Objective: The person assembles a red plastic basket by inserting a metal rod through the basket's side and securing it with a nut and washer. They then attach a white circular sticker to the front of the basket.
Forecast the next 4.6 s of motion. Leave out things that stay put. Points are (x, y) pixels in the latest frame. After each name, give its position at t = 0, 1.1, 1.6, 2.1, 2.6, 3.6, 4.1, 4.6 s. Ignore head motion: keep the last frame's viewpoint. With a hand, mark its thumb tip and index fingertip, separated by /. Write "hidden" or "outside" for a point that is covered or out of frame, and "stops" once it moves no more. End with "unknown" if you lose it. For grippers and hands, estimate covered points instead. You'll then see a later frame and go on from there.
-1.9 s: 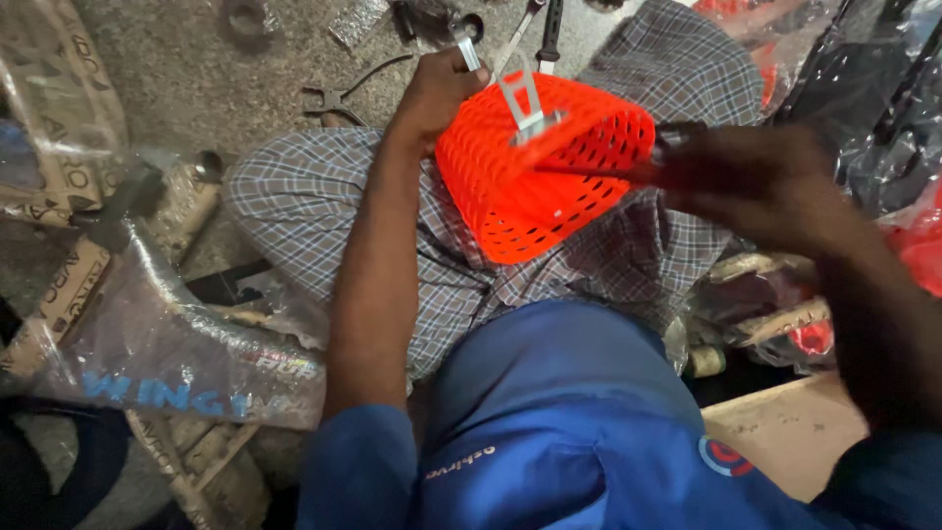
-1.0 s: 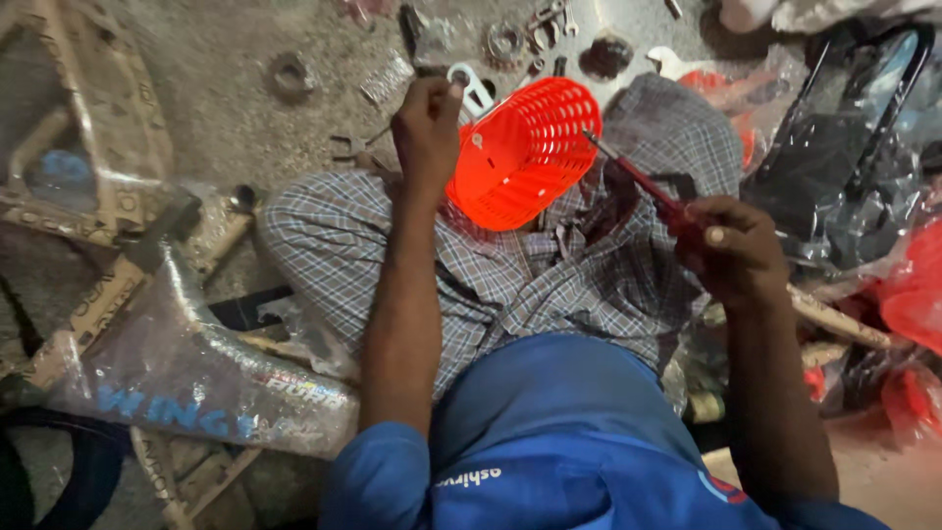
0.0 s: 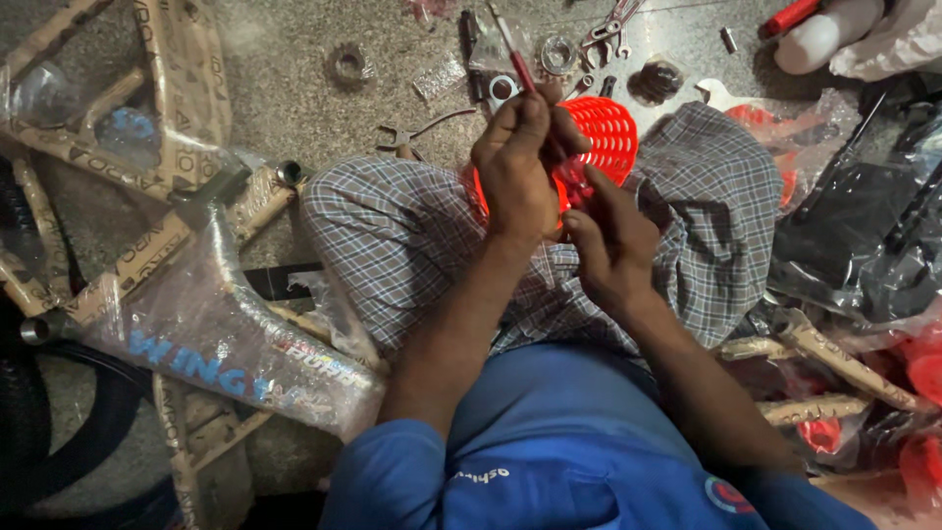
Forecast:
red plastic basket with metal bracket: (567, 162) (567, 162) (567, 162) (567, 162) (567, 162) (588, 230) (620, 266) (605, 257)
red-handled screwdriver: (548, 118) (548, 118) (564, 145) (574, 169) (643, 183) (652, 234) (664, 292) (654, 264)
small silver wrench: hidden hidden hidden (460, 108) (471, 81) (520, 137) (524, 160) (529, 180)
left hand: (529, 103)/(555, 96) (498, 122)/(510, 106) (524, 145)/(529, 135) (572, 132)/(587, 66) (462, 82)/(457, 81) (543, 148)/(548, 154) (542, 217)/(552, 220) (550, 194)/(557, 189)
right hand: (575, 213)/(590, 166) (579, 152)/(591, 114) (601, 169)/(598, 144) (580, 197)/(573, 174) (682, 227)/(679, 188) (669, 260)/(673, 233) (677, 331)/(677, 295) (668, 305)/(669, 268)

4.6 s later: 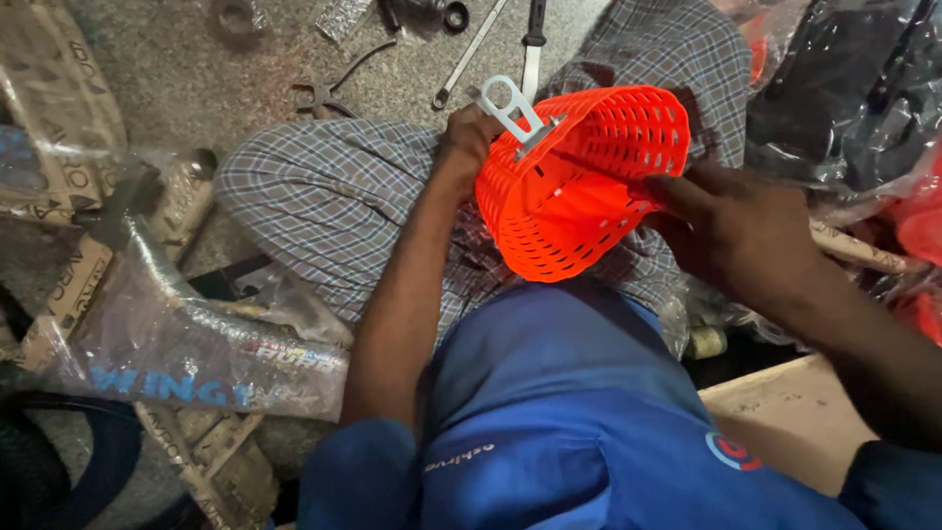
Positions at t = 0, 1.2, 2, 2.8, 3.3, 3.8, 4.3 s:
red plastic basket with metal bracket: (580, 180) (563, 186) (558, 179) (624, 193) (647, 189) (649, 212) (648, 211)
red-handled screwdriver: (630, 183) (616, 186) (718, 136) (643, 76) (654, 87) (603, 134) (623, 141)
small silver wrench: (484, 106) (489, 105) (479, 108) (505, 123) (488, 143) (506, 134) (496, 122)
left hand: (510, 118)/(517, 110) (511, 114)/(518, 111) (512, 125)/(524, 136) (522, 122)/(525, 132) (516, 160)/(516, 152) (520, 143)/(507, 159) (523, 156)/(523, 163)
right hand: (652, 225)/(648, 184) (637, 224)/(633, 186) (731, 194)/(736, 145) (676, 104)/(690, 96) (689, 118)/(701, 110) (670, 150)/(671, 133) (661, 153)/(685, 145)

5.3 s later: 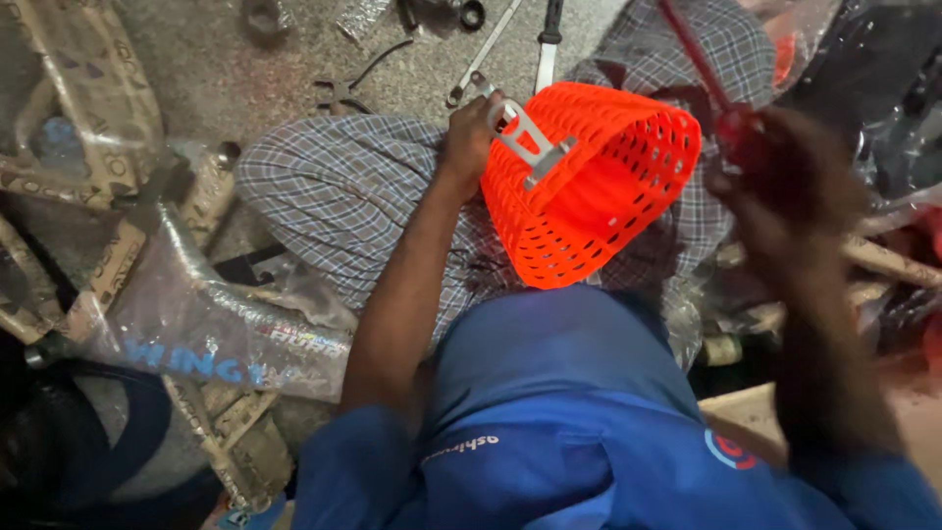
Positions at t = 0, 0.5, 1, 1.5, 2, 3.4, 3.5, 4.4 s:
red plastic basket with metal bracket: (586, 180) (579, 172) (582, 151) (581, 153) (586, 152) (585, 157) (586, 163) (590, 153)
red-handled screwdriver: (717, 96) (610, 200) (580, 180) (585, 172) (582, 169) (574, 159) (583, 147) (571, 172)
left hand: (505, 102)/(512, 101) (506, 108)/(512, 119) (499, 92)/(512, 103) (495, 93)/(513, 94) (499, 88)/(517, 89) (511, 98)/(518, 96) (516, 99)/(521, 101) (512, 87)/(522, 84)
right hand: (706, 183)/(746, 125) (639, 247)/(618, 202) (608, 226)/(599, 183) (618, 217)/(608, 175) (617, 211)/(598, 175) (604, 191)/(595, 165) (601, 168)/(600, 135) (608, 220)/(598, 192)

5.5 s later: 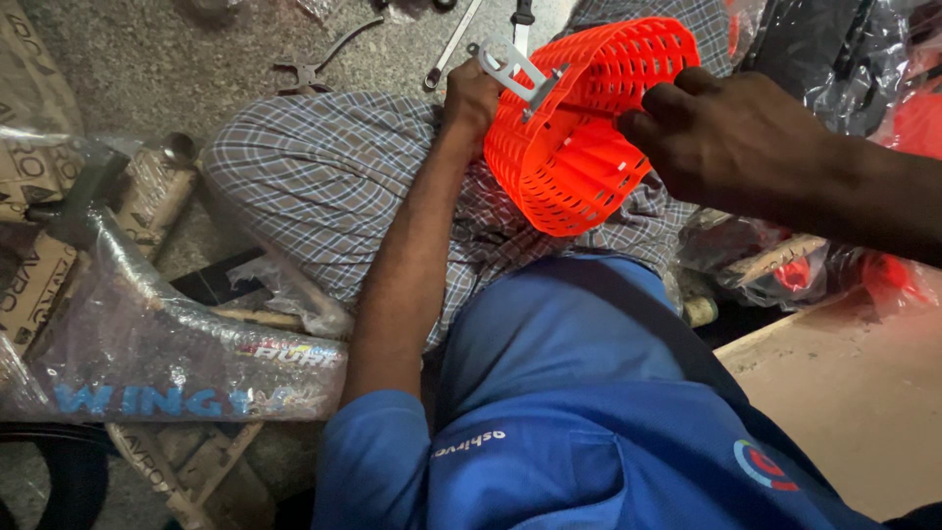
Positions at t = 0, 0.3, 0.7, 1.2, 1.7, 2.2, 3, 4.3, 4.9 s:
right hand: (664, 161)/(635, 126) (663, 166)/(633, 126) (642, 140)/(620, 93) (616, 119)/(615, 90) (606, 111)/(609, 81) (659, 164)/(649, 133) (656, 153)/(646, 123) (664, 150)/(648, 129) (664, 150)/(638, 125)

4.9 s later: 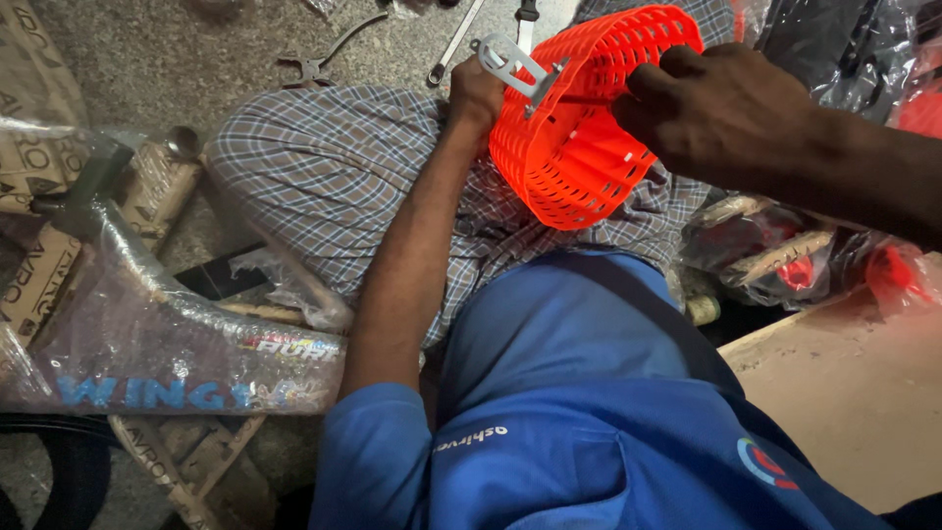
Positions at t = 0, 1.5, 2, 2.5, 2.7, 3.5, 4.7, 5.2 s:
red-handled screwdriver: (611, 102) (607, 99) (602, 107) (605, 110) (593, 108) (605, 103) (615, 120) (632, 111)
small silver wrench: (486, 54) (484, 56) (482, 55) (483, 58) (479, 56) (479, 63) (482, 54) (440, 82)
left hand: (506, 64)/(513, 62) (500, 58)/(504, 60) (500, 57)/(505, 62) (500, 60)/(502, 62) (504, 64)/(501, 62) (501, 71)/(498, 64) (499, 56)/(499, 59) (482, 68)/(482, 68)
right hand: (660, 137)/(634, 112) (646, 143)/(626, 108) (640, 139)/(621, 111) (640, 138)/(627, 115) (627, 140)/(634, 113) (616, 113)/(613, 82) (626, 136)/(612, 107) (642, 136)/(634, 103)

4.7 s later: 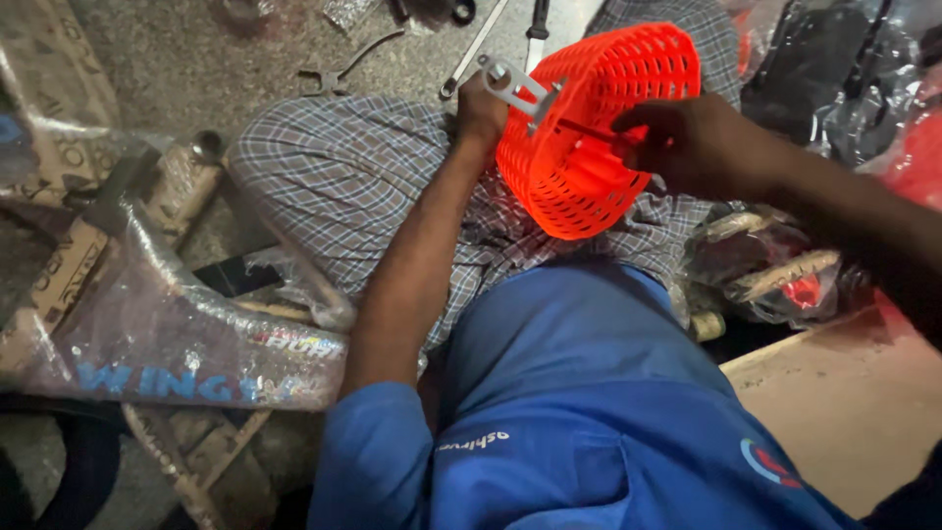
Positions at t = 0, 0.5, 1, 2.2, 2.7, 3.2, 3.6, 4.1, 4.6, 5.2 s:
red plastic basket with metal bracket: (593, 130) (587, 145) (587, 144) (583, 136) (583, 141) (581, 142) (580, 139) (589, 146) (619, 131) (558, 87)
red-handled screwdriver: (618, 141) (636, 133) (639, 132) (625, 139) (620, 144) (588, 133) (596, 125) (627, 148) (665, 143) (652, 130)
small silver wrench: (493, 69) (451, 94) hidden (491, 84) (491, 84) (489, 83) (487, 81) (491, 76) hidden hidden
left hand: (510, 72)/(510, 75) (492, 83)/(493, 83) (476, 74)/(486, 85) (508, 93)/(517, 85) (513, 94)/(519, 84) (516, 96)/(519, 83) (516, 95)/(521, 89) (515, 90)/(518, 86) (563, 166)/(535, 122) (490, 108)/(483, 85)
right hand: (628, 157)/(615, 128) (644, 157)/(638, 125) (642, 153)/(639, 123) (641, 168)/(638, 138) (635, 173)/(635, 146) (632, 168)/(631, 149) (602, 137)/(598, 87) (643, 144)/(626, 128) (690, 176)/(693, 138) (687, 175)/(688, 141)

